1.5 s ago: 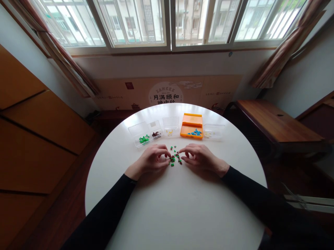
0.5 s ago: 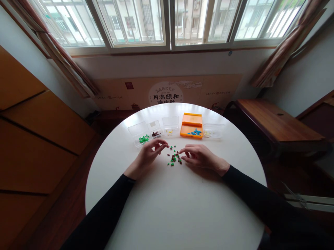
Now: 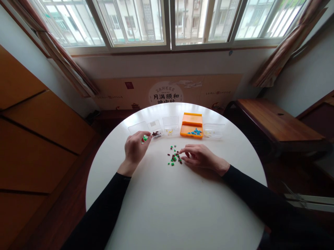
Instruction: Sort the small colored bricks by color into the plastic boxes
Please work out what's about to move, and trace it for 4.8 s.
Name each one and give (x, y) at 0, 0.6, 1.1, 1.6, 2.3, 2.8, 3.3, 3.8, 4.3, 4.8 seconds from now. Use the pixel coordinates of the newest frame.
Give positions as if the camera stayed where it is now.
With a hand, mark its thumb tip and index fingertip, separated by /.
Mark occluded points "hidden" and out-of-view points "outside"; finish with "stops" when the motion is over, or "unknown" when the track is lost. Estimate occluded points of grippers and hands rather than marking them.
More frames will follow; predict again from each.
small green brick: (169, 164) (169, 164) (169, 163) (163, 146) (144, 138) hidden hidden hidden hidden hidden
small brown brick: (181, 162) (181, 162) (181, 162) (181, 162) (181, 162) (179, 160) (179, 156) (177, 154) (160, 135) (153, 134)
left hand: (150, 136)/(150, 136) (145, 136)/(145, 137) (170, 164)/(170, 163) (163, 146)/(163, 148) (143, 138)/(143, 141) (164, 145)/(163, 148) (178, 156)/(178, 155) (178, 155)/(177, 155) (158, 136)/(158, 137) (152, 133)/(152, 134)
right hand: (183, 158)/(180, 156) (183, 159)/(180, 156) (182, 159)/(180, 157) (182, 160)/(180, 157) (182, 166)/(184, 161) (183, 161)/(181, 162) (181, 157)/(180, 157) (181, 156)/(180, 155) stops

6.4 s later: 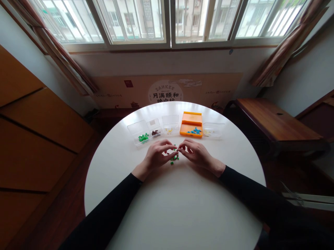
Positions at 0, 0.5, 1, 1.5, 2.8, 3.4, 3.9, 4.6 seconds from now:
small brown brick: (177, 149) (168, 140) (155, 132) hidden hidden hidden hidden hidden
small brown brick: hidden (177, 151) (177, 151) (177, 151) (173, 146) (156, 132) (155, 132) hidden
left hand: (177, 153)/(177, 150) (167, 140)/(167, 141) (153, 133)/(152, 133) (161, 139)/(162, 139) (172, 146)/(172, 146) (154, 131)/(154, 133) (155, 132)/(154, 133) (167, 154)/(168, 155)

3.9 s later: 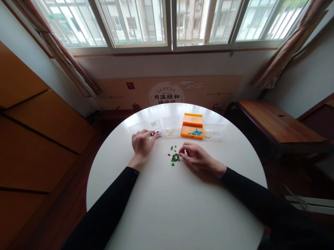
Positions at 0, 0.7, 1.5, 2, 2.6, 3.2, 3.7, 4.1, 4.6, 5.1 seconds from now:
dark brown brick: (169, 155) (170, 155) (157, 132) hidden hidden hidden hidden hidden hidden hidden
small brown brick: hidden hidden hidden hidden (177, 155) (176, 155) (178, 150) (178, 151) (157, 133) hidden
left hand: (156, 133)/(155, 134) (168, 155)/(169, 156) (155, 132)/(155, 133) (156, 133)/(156, 134) (174, 154)/(175, 153) (175, 156)/(176, 155) (178, 152)/(177, 151) (177, 151)/(178, 152) (155, 133)/(155, 134) (163, 138)/(163, 140)

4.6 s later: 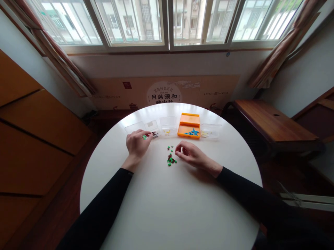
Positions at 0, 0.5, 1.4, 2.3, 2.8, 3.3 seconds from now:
small brown brick: hidden hidden (172, 160) (172, 160) (172, 157) (152, 135)
left hand: (150, 134)/(151, 135) (158, 139)/(158, 141) (171, 162)/(171, 160) (172, 161)/(171, 162) (173, 157)/(172, 158) (150, 135)/(151, 136)
right hand: (176, 154)/(177, 154) (177, 155)/(177, 155) (174, 161)/(173, 161) (174, 159)/(175, 160) (174, 155)/(174, 156) (175, 159)/(173, 158)

